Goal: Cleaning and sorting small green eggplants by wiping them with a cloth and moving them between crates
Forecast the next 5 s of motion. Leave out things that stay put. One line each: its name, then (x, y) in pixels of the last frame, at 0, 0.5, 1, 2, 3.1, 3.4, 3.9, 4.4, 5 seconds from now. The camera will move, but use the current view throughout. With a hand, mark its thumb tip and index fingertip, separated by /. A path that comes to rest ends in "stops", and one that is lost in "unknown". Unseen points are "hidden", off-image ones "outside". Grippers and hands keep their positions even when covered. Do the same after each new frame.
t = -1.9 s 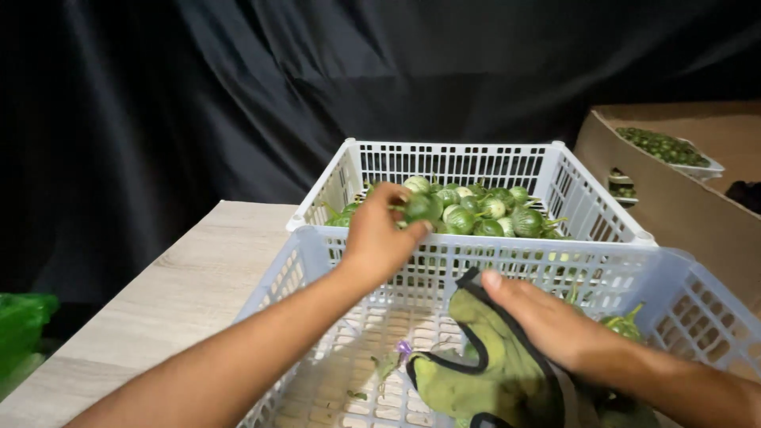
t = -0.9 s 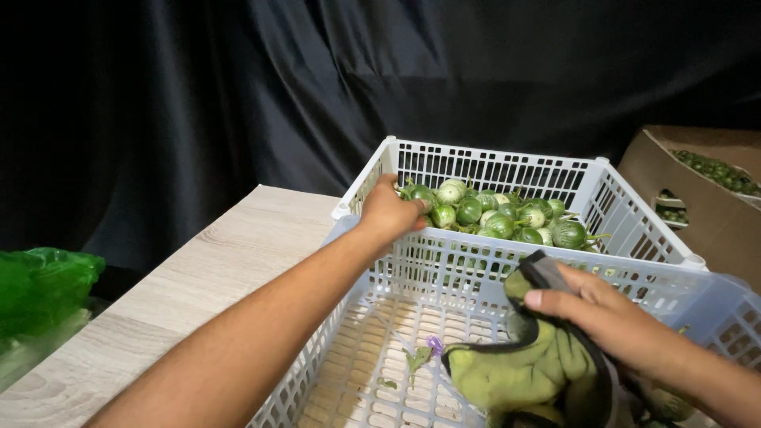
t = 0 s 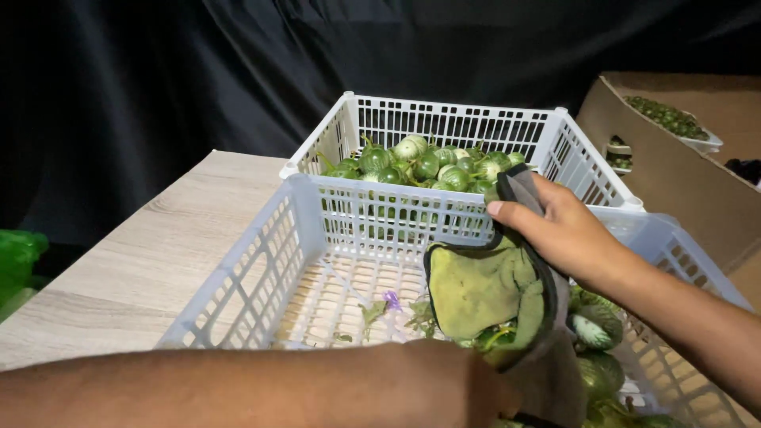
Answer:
green and grey cloth: (505, 297) (507, 279) (500, 274) (503, 299) (501, 326) (502, 328) (522, 342) (501, 319) (492, 325)
small green eggplant: hidden hidden hidden (446, 206) (485, 251) (479, 259) (505, 274) (476, 255) (463, 255)
left hand: (488, 424)/(503, 411) (566, 420)/(561, 427) (609, 333)/(609, 320) (459, 232)/(443, 189) (496, 281)/(476, 248) (490, 287)/(474, 249) (513, 312)/(506, 251) (487, 278)/(464, 255) (478, 279)/(453, 264)
right hand: (494, 206)/(495, 207) (497, 198)/(518, 201) (486, 221)/(497, 205) (512, 186)/(500, 180) (509, 200)/(485, 217) (495, 209)/(474, 234) (489, 204)/(486, 249) (494, 204)/(488, 208) (480, 225)/(474, 222)

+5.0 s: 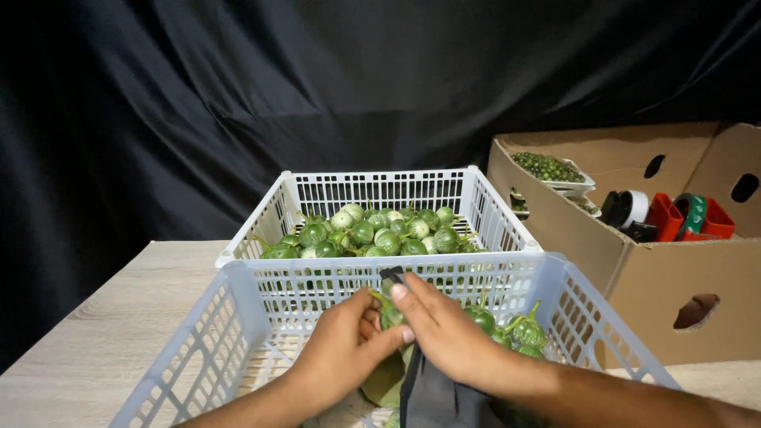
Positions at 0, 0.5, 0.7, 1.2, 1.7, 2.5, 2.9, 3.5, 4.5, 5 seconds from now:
green and grey cloth: (426, 380) (462, 381) (463, 379) (435, 373) (462, 377) (438, 389) (479, 386) (440, 381) (426, 376) (440, 380)
small green eggplant: (392, 315) (438, 337) (432, 327) (402, 322) (433, 344) (407, 329) (446, 360) (417, 329) (407, 312) (423, 338)
left hand: (408, 336)/(384, 326) (431, 357)/(438, 308) (439, 359)/(425, 307) (418, 341)/(396, 309) (437, 377)/(429, 320) (419, 352)/(411, 305) (449, 389)/(451, 328) (421, 352)/(415, 306) (416, 339)/(408, 298) (426, 363)/(430, 303)
right hand: (398, 287)/(400, 282) (407, 271)/(400, 298) (416, 260)/(411, 275) (400, 286)/(417, 267) (413, 267)/(407, 292) (405, 285)/(406, 273) (409, 269)/(399, 314) (414, 268)/(402, 284) (417, 266)/(416, 264) (413, 274)/(400, 312)

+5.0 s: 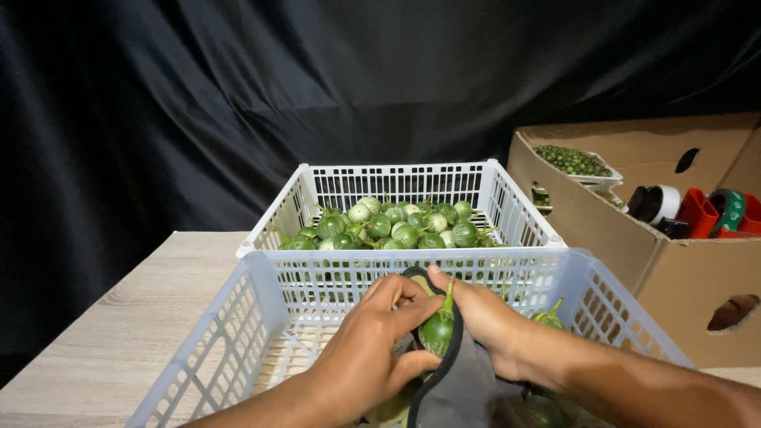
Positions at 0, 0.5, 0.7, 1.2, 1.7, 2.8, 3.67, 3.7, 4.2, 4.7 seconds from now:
green and grey cloth: (454, 374) (469, 357) (461, 369) (467, 374) (477, 353) (483, 370) (409, 388) (404, 390) (388, 373) (389, 371)
small green eggplant: (438, 332) (443, 307) (433, 313) (440, 321) (458, 305) (454, 315) (362, 238) (355, 232) (327, 190) hidden
left hand: (440, 357)/(445, 297) (439, 343)/(441, 274) (445, 344)/(433, 288) (451, 354)/(435, 300) (433, 331)/(460, 277) (461, 346)/(449, 291) (374, 262)/(357, 232) (369, 253)/(349, 225) (338, 199)/(315, 191) (304, 204)/(307, 194)
right hand: (428, 267)/(414, 305) (447, 238)/(430, 278) (437, 240)/(419, 286) (423, 263)/(414, 285) (447, 238)/(431, 266) (436, 252)/(428, 285) (390, 326)/(394, 317) (386, 336)/(399, 340) (387, 407)/(400, 368) (390, 415)/(382, 336)

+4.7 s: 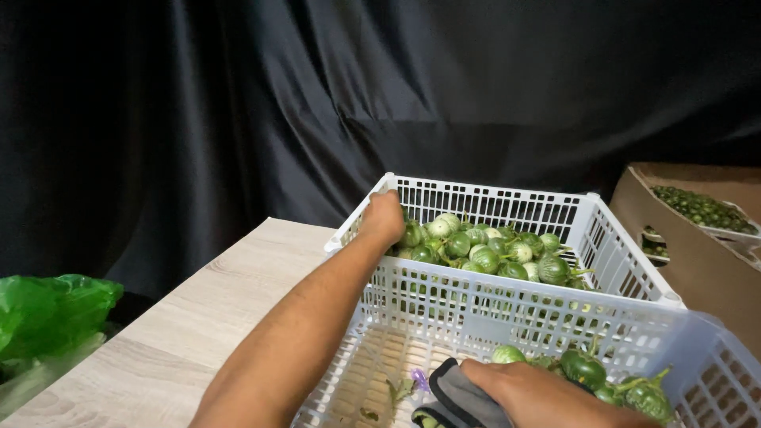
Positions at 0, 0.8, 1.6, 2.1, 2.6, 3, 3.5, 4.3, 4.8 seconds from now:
green and grey cloth: (460, 398) (516, 409) (580, 331) (604, 317) (576, 343) (537, 364) (537, 360) (533, 382) (537, 386)
small striped green eggplant: hidden hidden hidden outside (490, 344) (499, 304) (506, 325) (501, 333) (507, 334)
left hand: (390, 212)/(393, 204) (411, 241)/(415, 234) outside outside (506, 358)/(511, 323) (508, 327)/(491, 275) (517, 360)/(512, 306) (509, 365)/(502, 312) (517, 370)/(507, 331)
right hand: outside/(454, 360) (509, 366)/(485, 329) (611, 240)/(646, 240) (651, 225)/(685, 217) (605, 242)/(604, 236) (516, 271)/(518, 271) (527, 276)/(511, 288) (515, 290)/(499, 288) (522, 288)/(517, 299)

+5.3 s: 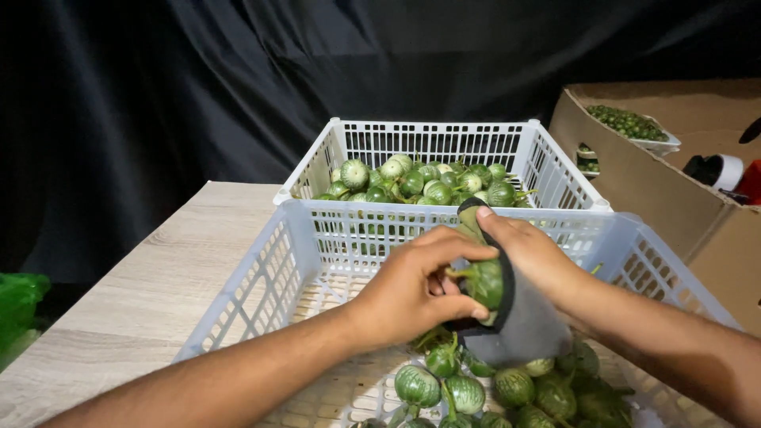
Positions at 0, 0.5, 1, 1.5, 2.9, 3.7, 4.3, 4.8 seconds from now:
green and grey cloth: (514, 303) (503, 292) (509, 303) (502, 297) (512, 316) (504, 322) (534, 316) (507, 322)
small striped green eggplant: (484, 283) (475, 253) (482, 274) (474, 256) (485, 278) (465, 265) (510, 298) (465, 258)
left hand: (484, 307)/(489, 249) (487, 283)/(472, 243) (487, 307)/(488, 250) (476, 282)/(462, 246) (490, 309)/(491, 259) (473, 289)/(466, 255) (507, 331)/(519, 271) (473, 288)/(467, 243)
right hand: (475, 211)/(462, 233) (478, 202)/(463, 205) (482, 207)/(462, 234) (489, 198)/(468, 208) (479, 214)/(461, 227) (468, 224)/(451, 209) (484, 207)/(473, 244) (474, 218)/(481, 207)

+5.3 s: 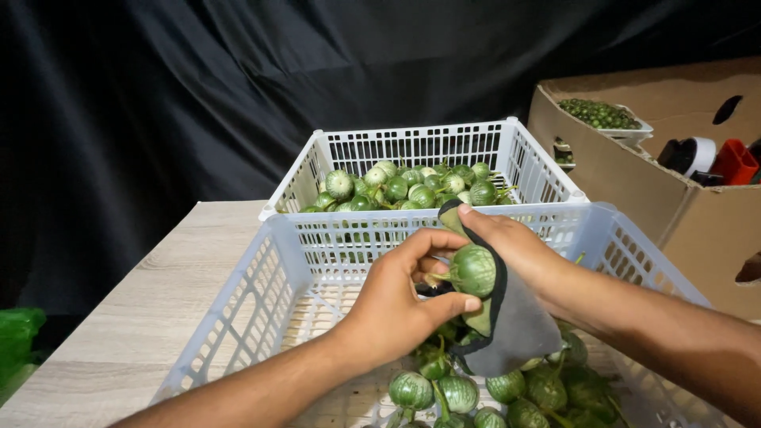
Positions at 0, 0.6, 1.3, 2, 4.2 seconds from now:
green and grey cloth: (509, 309) (503, 308) (486, 319) (514, 314) (437, 302)
small striped green eggplant: (473, 270) (462, 258) (445, 257) (480, 266) (429, 176)
left hand: (476, 306)/(467, 249) (468, 290)/(453, 239) (454, 289)/(442, 243) (482, 300)/(472, 243) (433, 177)/(430, 171)
right hand: (459, 206)/(448, 229) (458, 202)/(444, 238) (450, 216)/(443, 219) (462, 204)/(450, 248) (434, 339)/(433, 334)

